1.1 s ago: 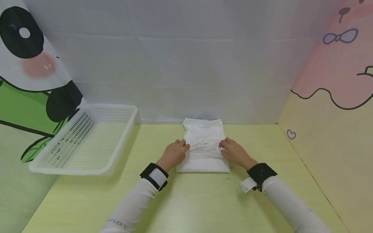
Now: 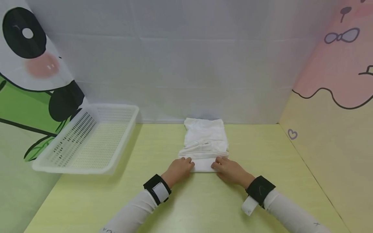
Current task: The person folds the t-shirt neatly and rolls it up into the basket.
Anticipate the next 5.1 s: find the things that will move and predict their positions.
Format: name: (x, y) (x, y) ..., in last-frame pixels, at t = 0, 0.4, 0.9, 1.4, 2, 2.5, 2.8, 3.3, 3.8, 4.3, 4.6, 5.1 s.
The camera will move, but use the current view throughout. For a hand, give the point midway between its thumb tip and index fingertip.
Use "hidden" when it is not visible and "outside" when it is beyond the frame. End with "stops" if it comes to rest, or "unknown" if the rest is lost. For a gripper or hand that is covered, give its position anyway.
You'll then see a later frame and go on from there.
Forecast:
left hand: (183, 169) (181, 167) (179, 170) (180, 165) (184, 162) (184, 166) (187, 170) (185, 167) stops

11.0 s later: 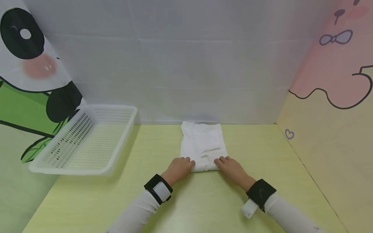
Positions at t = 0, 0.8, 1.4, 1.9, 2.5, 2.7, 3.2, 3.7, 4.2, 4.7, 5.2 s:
left hand: (184, 167) (184, 162) (184, 162) (185, 163) (185, 160) (186, 161) (185, 158) (186, 158) (186, 164) (185, 160) (184, 160)

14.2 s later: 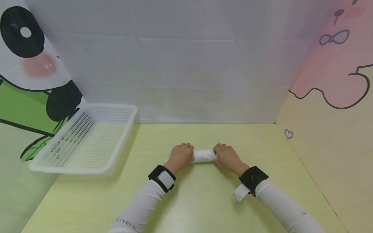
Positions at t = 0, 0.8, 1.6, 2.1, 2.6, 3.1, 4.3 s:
left hand: (185, 153) (184, 154) (187, 153) (190, 157) stops

